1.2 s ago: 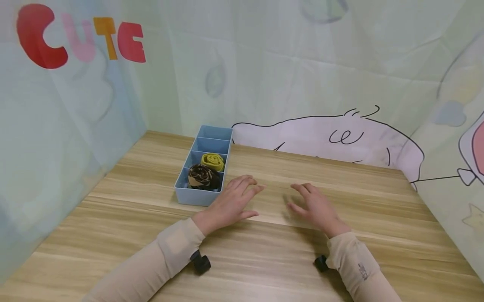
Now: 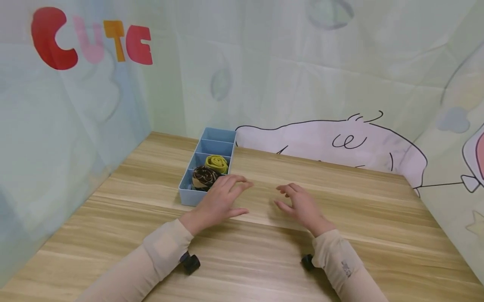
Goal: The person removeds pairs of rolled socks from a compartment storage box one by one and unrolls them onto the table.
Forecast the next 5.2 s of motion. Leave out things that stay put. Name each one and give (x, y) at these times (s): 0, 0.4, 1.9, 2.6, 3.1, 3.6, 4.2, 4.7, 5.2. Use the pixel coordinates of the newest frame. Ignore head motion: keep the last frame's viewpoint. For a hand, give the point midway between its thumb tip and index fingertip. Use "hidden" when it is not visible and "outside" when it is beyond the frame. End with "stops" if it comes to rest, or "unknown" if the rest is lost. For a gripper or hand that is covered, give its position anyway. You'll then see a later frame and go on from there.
left hand: (242, 196) (236, 193) (199, 179) (188, 179) stops
right hand: (266, 194) (259, 191) (236, 184) (214, 176) (200, 177) (196, 178) (195, 177) (199, 173) (202, 168)

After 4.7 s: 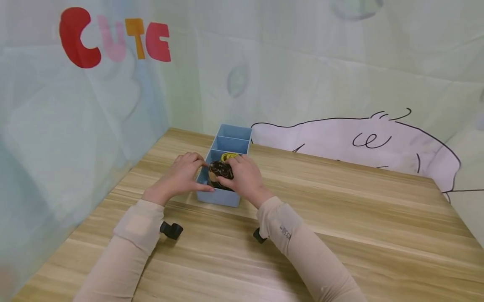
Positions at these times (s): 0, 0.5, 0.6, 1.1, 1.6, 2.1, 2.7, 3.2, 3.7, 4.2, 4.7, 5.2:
brown argyle pair of socks: (221, 174) (224, 172) (224, 171) (228, 170) (231, 169) (235, 167) (246, 169) (258, 176) (261, 184) (261, 192) (263, 194) (267, 194)
left hand: (202, 178) (203, 178) (203, 178) (204, 177) (206, 175) (210, 175) (214, 177) (217, 178) (224, 181) (236, 186) (245, 190) (251, 192)
right hand: (214, 171) (218, 166) (218, 166) (223, 162) (227, 160) (233, 158) (243, 162) (255, 169) (258, 177) (259, 184) (260, 186) (265, 187)

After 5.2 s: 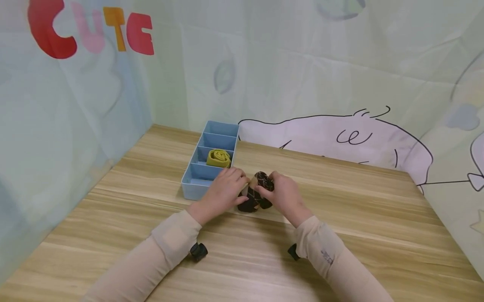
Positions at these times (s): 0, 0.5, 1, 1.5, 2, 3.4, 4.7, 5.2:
brown argyle pair of socks: (256, 191) (260, 195) (266, 200) (267, 204) (269, 205) (259, 209) (258, 203) (257, 204)
left hand: (239, 189) (248, 192) (252, 194) (253, 197) (255, 197) (244, 199) (240, 209) (239, 215)
right hand: (253, 184) (258, 189) (263, 196) (267, 202) (264, 197) (257, 206) (253, 201) (253, 202)

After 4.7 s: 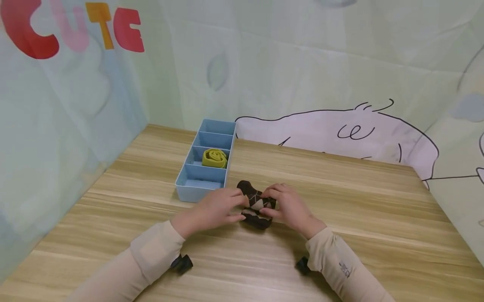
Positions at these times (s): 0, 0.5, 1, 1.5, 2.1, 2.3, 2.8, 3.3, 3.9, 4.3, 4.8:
left hand: (237, 212) (237, 217) (237, 220) (236, 222) (236, 223) stops
right hand: (251, 202) (251, 203) (250, 202) (249, 203) (251, 197) (252, 194) (254, 189) (253, 186) (253, 186) (251, 187) (253, 190)

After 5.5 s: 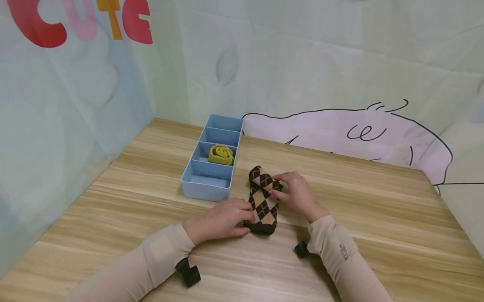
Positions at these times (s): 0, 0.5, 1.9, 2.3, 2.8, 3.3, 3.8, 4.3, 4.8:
right hand: (262, 184) (263, 181) (268, 175) (268, 176) (265, 179) (264, 181) (266, 177) (269, 175) (270, 172)

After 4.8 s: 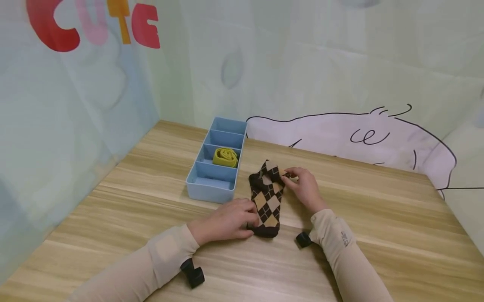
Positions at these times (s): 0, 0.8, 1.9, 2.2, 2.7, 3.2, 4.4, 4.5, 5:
right hand: (273, 174) (276, 170) (272, 175) (273, 172) (275, 169) (279, 161) (280, 156) (277, 157) (277, 164)

